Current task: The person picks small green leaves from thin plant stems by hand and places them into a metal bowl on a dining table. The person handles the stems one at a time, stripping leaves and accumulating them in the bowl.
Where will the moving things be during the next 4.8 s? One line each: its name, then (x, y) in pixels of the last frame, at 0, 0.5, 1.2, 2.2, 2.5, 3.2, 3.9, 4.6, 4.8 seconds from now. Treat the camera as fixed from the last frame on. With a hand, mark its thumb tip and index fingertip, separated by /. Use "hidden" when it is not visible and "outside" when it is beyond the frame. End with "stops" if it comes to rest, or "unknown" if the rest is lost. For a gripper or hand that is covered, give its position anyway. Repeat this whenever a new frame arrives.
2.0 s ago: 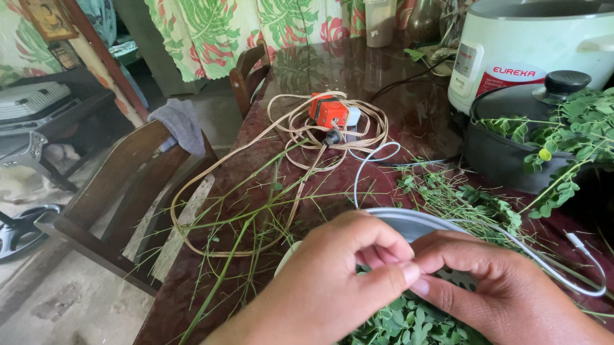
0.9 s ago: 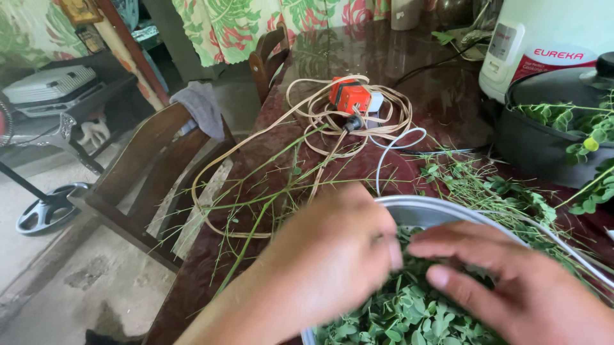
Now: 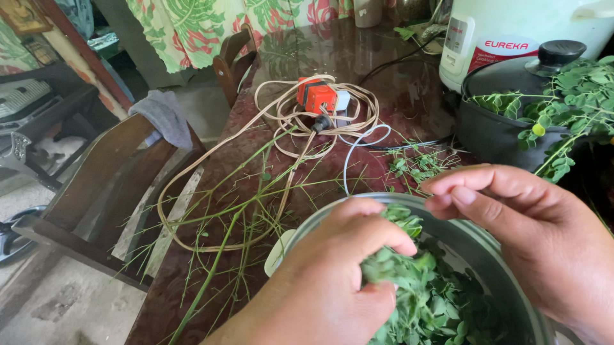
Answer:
small green leafy sprig: hidden hidden hidden (396, 235) (396, 239) (406, 251) (397, 253) (395, 257) (403, 272)
pile of loose green leaves: (417, 292) (394, 315) stops
left hand: (388, 285)/(402, 247) (382, 258)/(385, 242) (382, 264)/(377, 259) (393, 244)/(376, 243) (385, 238)/(373, 240) (404, 258)/(387, 255) (385, 232)/(375, 232) (378, 231)/(374, 211) (392, 262)/(390, 221)
right hand: (466, 194)/(441, 189) (449, 211)/(431, 200) (434, 237)/(417, 221) (414, 274)/(402, 253) (417, 279)/(425, 266) (407, 285)/(393, 270) (416, 279)/(409, 276) (413, 282)/(408, 282) (414, 284)/(408, 285)

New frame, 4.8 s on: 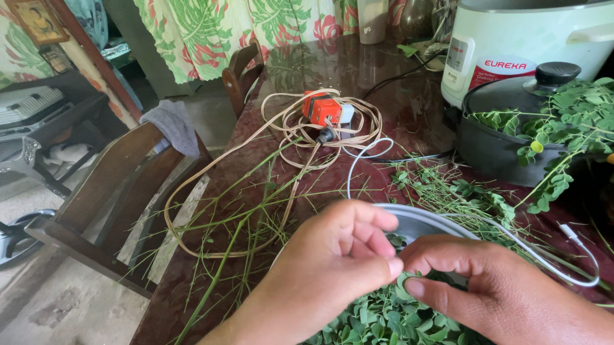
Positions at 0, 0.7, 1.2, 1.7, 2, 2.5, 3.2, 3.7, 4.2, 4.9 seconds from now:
small green leafy sprig: (404, 282) (402, 284) (403, 280) (402, 276) (399, 259) hidden hidden hidden hidden hidden
small green leafy sprig: hidden hidden hidden hidden hidden hidden hidden (385, 256) (386, 261) (409, 257)
pile of loose green leaves: (393, 316) (393, 316) (393, 316) (393, 316) (393, 316) (393, 316) (418, 299) (410, 319) stops
left hand: (394, 270)/(392, 231) (401, 267)/(402, 223) (381, 258)/(381, 212) (396, 272)/(392, 233) (387, 253)/(385, 226) (388, 258)/(384, 231) (388, 281)/(384, 240) (370, 261)/(386, 233) (384, 273)/(394, 237) (408, 288)/(400, 288)
right hand: (414, 294)/(409, 294) (410, 294)/(399, 287) (413, 292)/(398, 288) (412, 292)/(399, 279) (418, 279)/(409, 275) (440, 239)/(429, 224) (442, 226)/(431, 195) (423, 262)/(405, 238) (405, 298)/(399, 275) (430, 250)/(419, 246)

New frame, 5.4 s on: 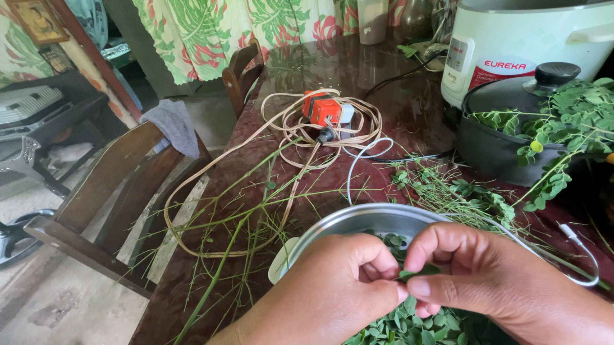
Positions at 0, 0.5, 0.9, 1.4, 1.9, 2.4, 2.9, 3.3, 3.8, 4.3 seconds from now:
small green leafy sprig: (411, 275) (409, 268) (399, 263) (392, 253) (386, 252) (394, 271) (390, 266) hidden hidden hidden
left hand: (400, 296)/(389, 288) (397, 280)/(387, 279) (385, 266)/(379, 267) (367, 254)/(363, 257) (364, 253)/(357, 255) (381, 275)/(376, 273) (384, 271)/(380, 270) (409, 304)/(401, 296) (399, 296)/(388, 290) (354, 312)/(346, 301)
right hand: (415, 289)/(411, 275) (415, 282)/(417, 268) (422, 276)/(423, 261) (429, 264)/(432, 251) (422, 282)/(421, 260) (416, 290)/(407, 275) (432, 255)/(419, 258) (447, 242)/(436, 264) (448, 236)/(440, 253) (485, 190)/(482, 160)

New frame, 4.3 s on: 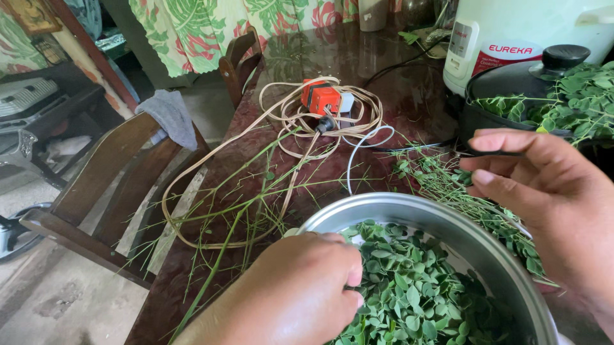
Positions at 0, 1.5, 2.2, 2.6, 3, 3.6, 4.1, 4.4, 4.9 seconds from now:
small green leafy sprig: hidden (409, 249) (406, 254) (412, 248) (410, 245) (401, 252) (393, 251) (396, 259) (395, 259)
left hand: (352, 300)/(344, 290) (397, 271)/(380, 274) (381, 273)/(373, 271) (374, 225)/(365, 232) (395, 258)/(385, 256) (384, 266)/(372, 256) (384, 261)/(370, 254) (386, 271)/(371, 259) (380, 270)/(368, 262)
right hand: (486, 176)/(483, 145) (420, 257)/(420, 251) (431, 260)/(429, 247) (426, 263)/(426, 249) (421, 263)/(417, 256) (421, 260)/(419, 252) (418, 273)/(400, 245) (420, 270)/(413, 266) (443, 248)/(440, 258)

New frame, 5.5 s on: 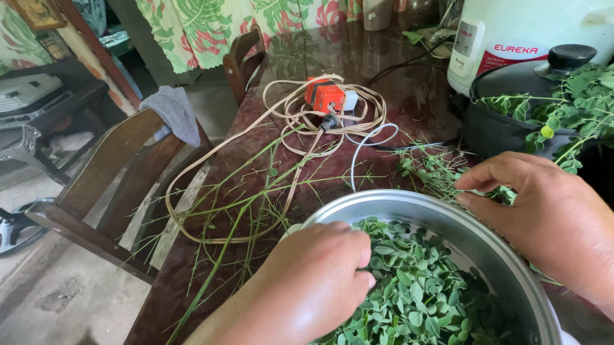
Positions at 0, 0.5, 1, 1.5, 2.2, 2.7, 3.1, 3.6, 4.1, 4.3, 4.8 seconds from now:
small green leafy sprig: hidden (393, 267) (408, 245) (384, 224) (406, 239) hidden hidden hidden hidden hidden hidden
left hand: (370, 282)/(352, 273) (395, 243)/(391, 248) (400, 240)/(390, 240) (371, 212)/(368, 214) (398, 236)/(391, 236) (377, 238)/(378, 229) (388, 278)/(390, 247) (389, 294)/(398, 254) (392, 284)/(399, 265) (383, 273)/(391, 241) (375, 257)/(369, 177)
right hand: (461, 200)/(470, 187) (429, 251)/(408, 231) (419, 268)/(404, 270) (415, 273)/(401, 267) (428, 264)/(418, 261) (560, 203)/(560, 181) (511, 246)/(512, 224) (456, 275)/(459, 251) (401, 253)/(407, 228) (412, 243)/(417, 217) (407, 241)/(401, 230)

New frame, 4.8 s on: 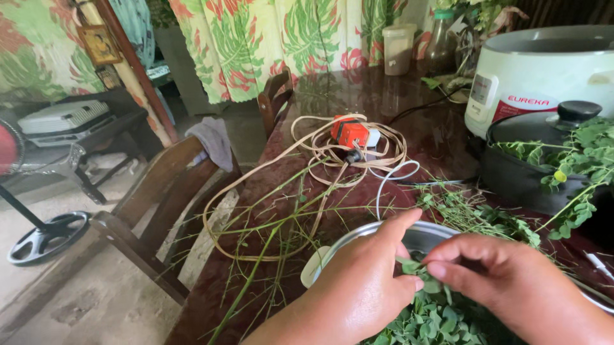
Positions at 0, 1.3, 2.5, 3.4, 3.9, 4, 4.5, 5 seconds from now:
small green leafy sprig: (414, 268) (428, 265) (440, 283) hidden hidden hidden hidden hidden
small green leafy sprig: hidden hidden hidden (446, 298) (412, 231) (410, 232) (418, 236) (417, 243)
left hand: (417, 284)/(411, 210) (415, 276)/(408, 276) (427, 293)/(420, 293) (431, 292)/(424, 290) (409, 258)/(388, 242) (407, 254)/(390, 245) (412, 255)/(396, 261) (399, 255)/(392, 253)
right hand: (441, 275)/(434, 264) (461, 273)/(457, 264) (469, 295)/(460, 299) (453, 308)/(435, 275) (426, 240)/(420, 240) (423, 240)/(417, 239) (432, 241)/(424, 239) (429, 253)/(420, 241)

